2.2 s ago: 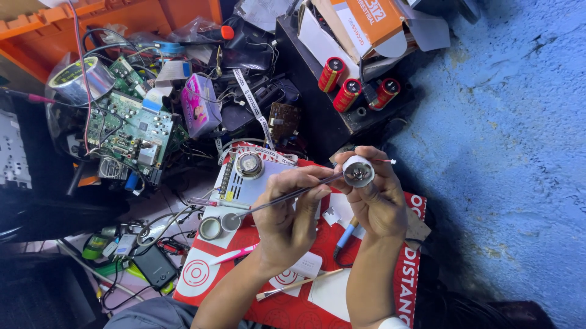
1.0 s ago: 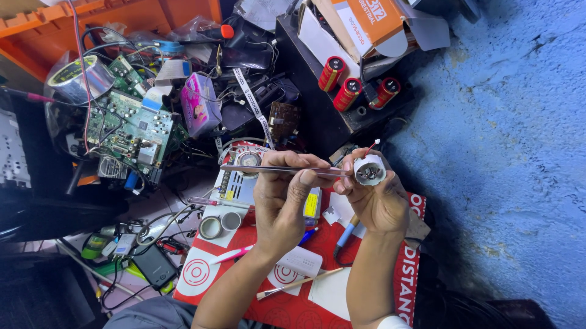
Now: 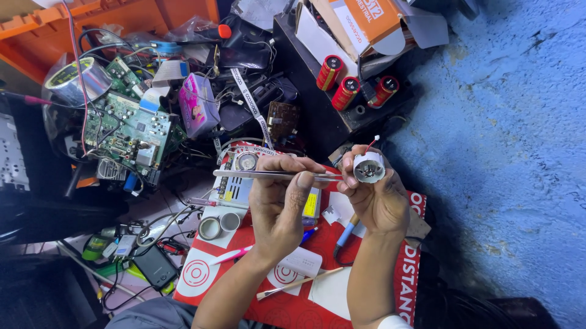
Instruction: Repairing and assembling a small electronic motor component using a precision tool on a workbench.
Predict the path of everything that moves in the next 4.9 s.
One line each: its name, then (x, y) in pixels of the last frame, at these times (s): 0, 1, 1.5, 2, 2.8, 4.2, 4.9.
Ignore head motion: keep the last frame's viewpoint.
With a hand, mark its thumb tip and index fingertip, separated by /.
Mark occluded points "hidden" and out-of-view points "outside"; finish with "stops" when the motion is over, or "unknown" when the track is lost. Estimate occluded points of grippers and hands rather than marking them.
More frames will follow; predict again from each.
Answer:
small white fan motor with wire: (369, 167) (367, 171) (367, 169) (369, 168) (355, 171) (348, 172) (340, 176)
metal tweezers: (277, 175) (278, 174) (272, 174) (271, 175) (281, 156) (319, 181) (304, 151)
left hand: (305, 175)/(300, 167) (306, 172)/(303, 167) (297, 172)/(299, 169) (294, 172)/(297, 169) (304, 161)/(317, 158) (339, 179)/(341, 164) (329, 172)/(340, 166)
right hand: (389, 174)/(359, 147) (386, 184)/(361, 153) (385, 185)/(363, 153) (386, 183)/(362, 153) (354, 190)/(369, 157) (348, 185)/(353, 155) (332, 190)/(363, 159)

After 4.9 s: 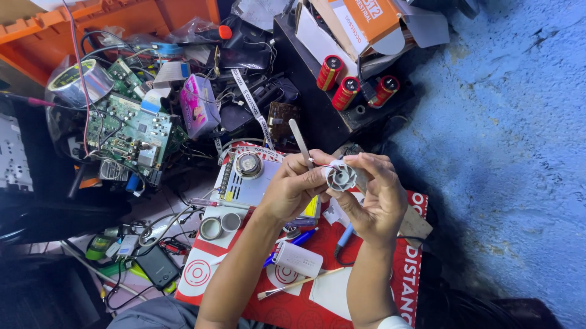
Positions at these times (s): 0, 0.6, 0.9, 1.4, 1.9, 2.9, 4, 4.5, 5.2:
small white fan motor with wire: (340, 175) (343, 181) (344, 180) (363, 179) (368, 169) (364, 176) (363, 173) (365, 171) (354, 174)
metal tweezers: (303, 150) (300, 138) (290, 138) (285, 147) (297, 173) (302, 175) (302, 172) (300, 172) (306, 178)
left hand: (328, 171)/(339, 165) (319, 153)/(326, 166) (316, 145)/(314, 162) (312, 153)/(318, 166) (338, 180)/(341, 163) (338, 180)/(346, 169) (337, 179)/(346, 168) (337, 179)/(345, 168) (342, 183)/(345, 165)
right hand: (331, 189)/(362, 157) (334, 192)/(364, 165) (334, 192)/(366, 163) (368, 200)/(371, 158) (389, 180)/(375, 149) (382, 190)/(366, 151) (381, 187)/(362, 150) (382, 185)/(363, 153) (356, 190)/(362, 157)

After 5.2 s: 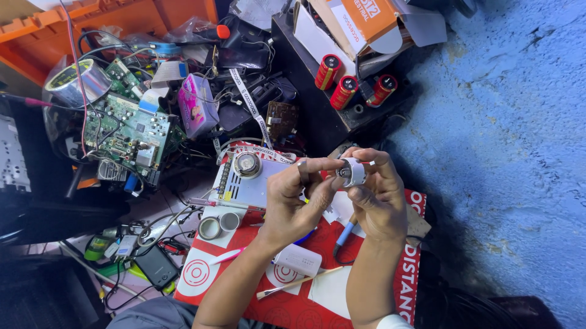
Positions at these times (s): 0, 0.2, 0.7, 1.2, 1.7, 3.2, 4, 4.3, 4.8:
small white fan motor with wire: (352, 172) (351, 171) (349, 170) (348, 170) (342, 169) (350, 167) (342, 165) stops
metal tweezers: (304, 175) (306, 175) (308, 177) (308, 176) (309, 173) (297, 176) (304, 176) (318, 176) (318, 177)
left hand: (340, 181)/(343, 163) (340, 182)/(343, 164) (341, 179)/(344, 162) (340, 178)/(340, 163) (332, 169)/(339, 159) (317, 183)/(333, 178) (328, 175)/(328, 158) stops
right hand: (354, 188)/(360, 155) (354, 187)/(360, 154) (348, 187)/(356, 154) (348, 183)/(358, 154) (338, 183)/(349, 161) (354, 177)/(357, 146) (343, 177)/(348, 151) (343, 177)/(346, 151) (340, 177)/(341, 151)

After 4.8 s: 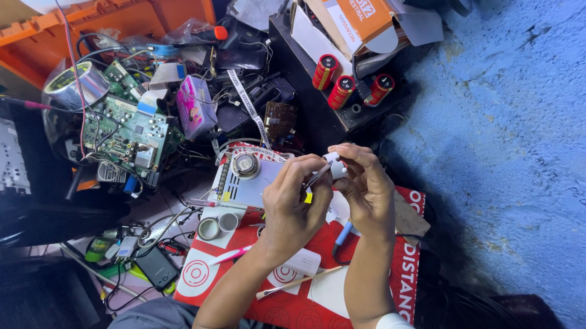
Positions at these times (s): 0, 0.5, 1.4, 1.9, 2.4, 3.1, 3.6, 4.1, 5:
small white fan motor with wire: (335, 166) (337, 165) (339, 168) (341, 171) (343, 169) (331, 165) (335, 171) (335, 173) (344, 181)
metal tweezers: (316, 177) (318, 175) (333, 192) (303, 171) (324, 170) (315, 184) (322, 193) (321, 187) (326, 206)
left hand: (325, 176)/(327, 162) (325, 178)/(329, 164) (331, 184)/(342, 176) (315, 170)/(309, 181) (348, 184)/(333, 151) (340, 178)/(330, 154) (337, 182)/(331, 159) (344, 187)/(326, 158) (345, 192)/(325, 169)
right hand: (338, 177)/(339, 151) (339, 178)/(339, 151) (357, 170)/(330, 160) (364, 167)/(342, 147) (367, 166)/(362, 153) (349, 168)/(342, 158) (338, 175)/(341, 163) (343, 174)/(341, 166) (355, 175)/(348, 173)

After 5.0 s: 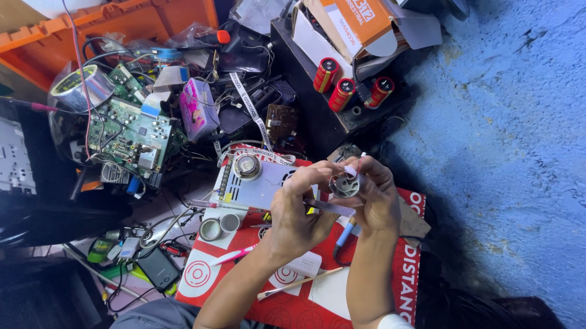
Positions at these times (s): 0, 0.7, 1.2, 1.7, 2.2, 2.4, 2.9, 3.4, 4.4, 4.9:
small white fan motor with wire: (345, 182) (348, 185) (350, 186) (355, 189) (363, 195) (364, 197) (374, 193) (374, 195) (374, 190) (371, 190)
metal tweezers: (327, 207) (323, 203) (324, 208) (312, 204) (314, 205) (313, 205) (282, 169) (272, 165) (299, 226) (303, 236)
left hand: (346, 193)/(326, 170) (354, 197)/(323, 166) (352, 196)/(314, 161) (361, 206)/(317, 153) (365, 213)/(325, 155) (366, 215)/(326, 156) (322, 176)/(313, 153) (271, 163)/(307, 135) (355, 208)/(354, 205) (346, 216)/(353, 209)
right hand: (356, 177)/(349, 174) (356, 182)/(350, 174) (361, 183)/(355, 177) (371, 184)/(360, 174) (376, 198)/(364, 182) (382, 200)/(367, 182) (397, 204)/(375, 183) (388, 206)/(379, 185) (388, 197)/(378, 179) (385, 201)/(378, 179)

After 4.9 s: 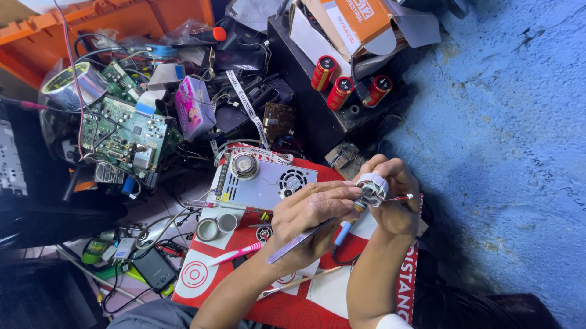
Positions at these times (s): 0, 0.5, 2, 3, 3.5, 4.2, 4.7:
small white fan motor with wire: (371, 189) (370, 187) (366, 185) (357, 184) (336, 166) (342, 165) (333, 158)
metal tweezers: (303, 237) (296, 225) (288, 205) (336, 186) (309, 144) (302, 153) (302, 142)
left hand: (346, 216)/(354, 209) (346, 209)/(344, 206) (314, 192)/(332, 185) (356, 196)/(358, 165) (321, 161)/(346, 171) (342, 180)/(344, 152) (321, 159)/(336, 167)
right hand: (384, 200)/(377, 178) (384, 190)/(371, 178) (380, 189)/(367, 177) (368, 179)/(366, 173) (416, 178)/(380, 201) (350, 173)/(357, 160) (333, 169)/(341, 153)

